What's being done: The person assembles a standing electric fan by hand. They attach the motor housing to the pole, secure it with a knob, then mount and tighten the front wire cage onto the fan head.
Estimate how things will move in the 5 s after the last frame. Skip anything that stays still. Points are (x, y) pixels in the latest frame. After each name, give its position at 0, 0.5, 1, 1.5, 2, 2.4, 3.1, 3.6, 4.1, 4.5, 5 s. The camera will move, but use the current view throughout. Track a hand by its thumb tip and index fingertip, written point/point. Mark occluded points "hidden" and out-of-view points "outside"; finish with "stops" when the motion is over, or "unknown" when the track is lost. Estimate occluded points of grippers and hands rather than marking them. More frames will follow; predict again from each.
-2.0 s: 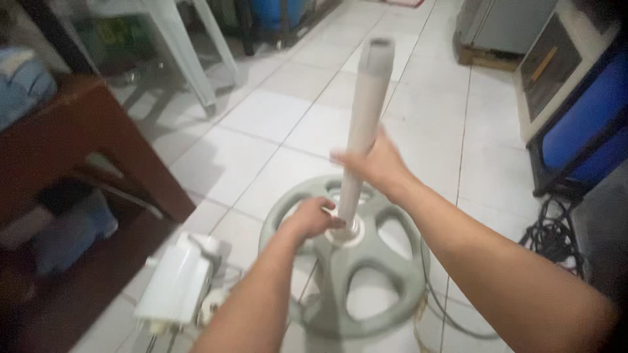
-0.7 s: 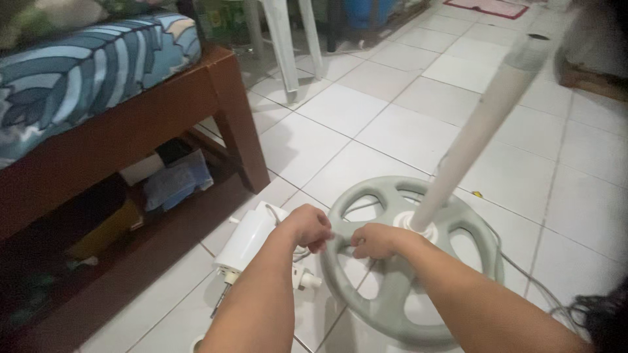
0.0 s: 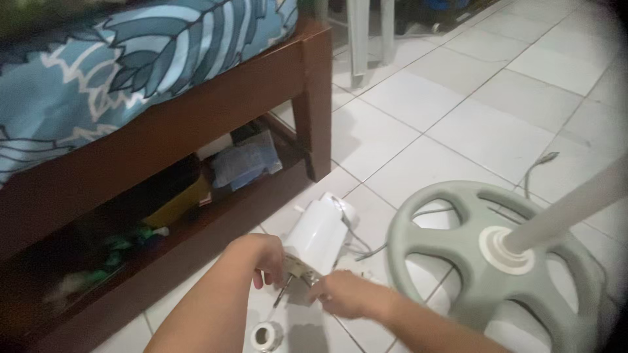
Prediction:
white ribbed locking collar: (265, 336) (285, 335) (305, 334) (462, 286) outside outside outside outside outside hidden outside
left hand: (277, 286)/(275, 279) (272, 293)/(266, 285) (294, 254)/(285, 256) outside outside outside outside outside outside outside outside
right hand: (329, 306)/(311, 303) (282, 344)/(258, 327) (306, 346)/(284, 320) (450, 307)/(425, 275) outside outside outside outside outside unknown

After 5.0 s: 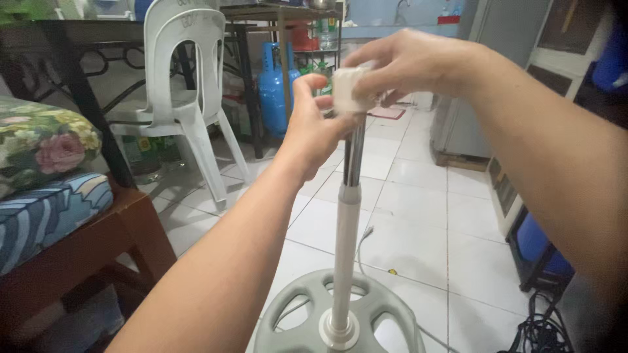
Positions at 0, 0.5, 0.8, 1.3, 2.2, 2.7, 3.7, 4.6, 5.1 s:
white ribbed locking collar: (352, 90) (355, 94) (361, 92) (362, 84) (359, 144) (354, 194) stops
chrome extension tube: (354, 145) (356, 146) (355, 150) (357, 137) (354, 114) (361, 96) (355, 110) stops
left hand: (362, 116)/(327, 80) (359, 109)/(323, 93) (359, 107)/(324, 72) (356, 109)/(340, 66) (369, 125)/(357, 125) (367, 193)/(355, 179) (357, 210)/(325, 156) (363, 203)/(338, 149) (368, 195)/(342, 135)
right hand: (357, 90)/(352, 64) (352, 107)/(348, 72) (358, 137)/(368, 46) (340, 170)/(339, 164) (360, 95)/(351, 99) (354, 52)/(355, 62) (347, 81)/(345, 88) (351, 80)/(348, 84) (350, 80)/(345, 82)

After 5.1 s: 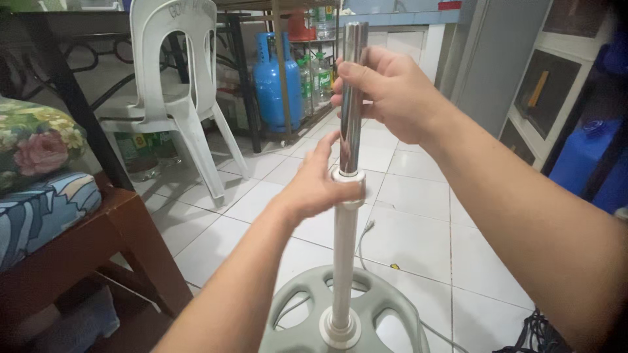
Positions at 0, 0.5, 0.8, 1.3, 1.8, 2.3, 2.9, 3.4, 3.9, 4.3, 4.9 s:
left hand: (366, 191)/(338, 127) (360, 184)/(342, 150) (366, 182)/(333, 128) (362, 190)/(349, 138) (366, 187)/(340, 132) (352, 189)/(346, 133) (384, 183)/(347, 156) (379, 182)/(351, 156) (374, 183)/(348, 149) (375, 176)/(335, 154) (381, 181)/(336, 159)
right hand: (346, 67)/(340, 70) (346, 68)/(339, 70) (346, 68)/(339, 70) (348, 65)/(339, 68) (348, 68)/(340, 70) (347, 68)/(339, 71) (346, 70)/(338, 72) (348, 70)/(340, 66) (350, 75)/(337, 66) (344, 65)/(347, 44) (336, 89)/(345, 81)

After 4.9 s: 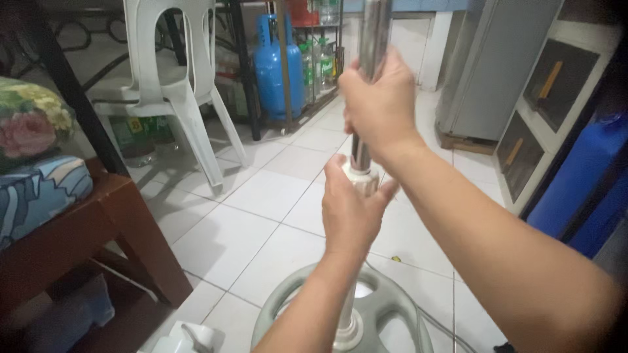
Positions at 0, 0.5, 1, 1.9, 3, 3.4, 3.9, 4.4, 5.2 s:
white ribbed locking collar: (360, 182) (357, 181) (353, 184) (410, 193) stops
chrome extension tube: (369, 83) (369, 85) (364, 93) (357, 159) (357, 159) (357, 159) (357, 159) (357, 159) (422, 94)
white fan motor housing: (186, 340) (186, 340) (186, 340) (186, 340) outside outside outside outside hidden
gray power cord: (442, 327) (442, 327) (442, 327) (442, 327) (442, 327) outside outside (227, 284) (325, 170)
left hand: (392, 175)/(343, 149) (395, 191)/(357, 164) (375, 210)/(374, 181) (227, 287)/(230, 294) outside outside outside (187, 259)/(186, 247) (201, 30)/(197, 26)
right hand: (347, 70)/(358, 61) (347, 68)/(358, 59) (340, 75)/(348, 67) (242, 200)/(251, 161) outside outside (309, 221)/(318, 213) (343, 109)/(420, 56) (392, 93)/(398, 80)

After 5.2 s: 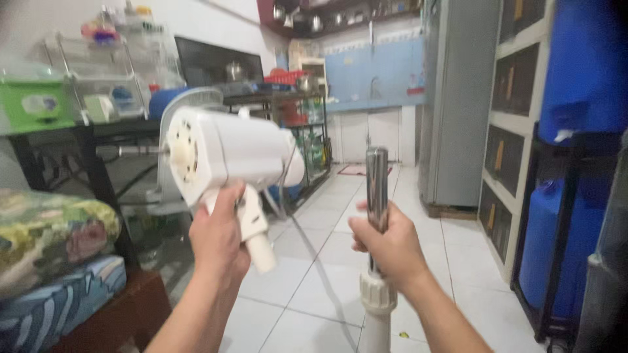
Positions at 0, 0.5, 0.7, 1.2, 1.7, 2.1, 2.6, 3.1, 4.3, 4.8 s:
chrome extension tube: (377, 210) (373, 224) (370, 221) (367, 221) (366, 227) (366, 237) (342, 229) (328, 231) hidden hidden
white fan motor housing: (231, 153) outside outside outside (374, 7) (369, 33) (355, 48) hidden hidden hidden
small white screw knob: hidden hidden hidden hidden hidden hidden hidden hidden outside (229, 333)
gray power cord: (319, 265) hidden hidden hidden hidden (386, 287) (382, 193) (376, 212) stops
left hand: (235, 185)/(229, 177) (321, 31)/(301, 32) (350, 42)/(325, 42) (345, 52)/(321, 47) (374, 82)/(350, 70) (369, 97)/(354, 87) (332, 100)/(332, 99) (270, 290)/(265, 294) outside (221, 335)/(226, 331)
right hand: (357, 212)/(361, 201) (347, 160)/(346, 157) (339, 165)/(343, 163) (339, 170)/(343, 177) (335, 176)/(341, 177) (343, 174)/(345, 179) (319, 156)/(330, 162) (321, 174)/(340, 148) outside (227, 344)/(228, 331)

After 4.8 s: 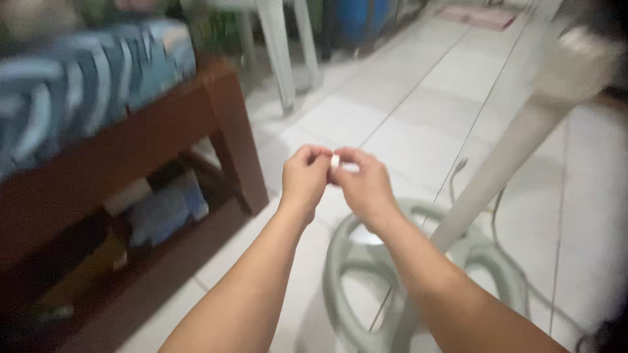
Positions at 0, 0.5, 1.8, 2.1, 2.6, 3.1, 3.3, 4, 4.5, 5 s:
small white screw knob: (335, 162) outside outside outside outside outside outside outside outside outside
left hand: (325, 162)/(329, 160) outside unknown
right hand: (334, 173)/(333, 160) outside outside outside outside outside outside outside outside outside

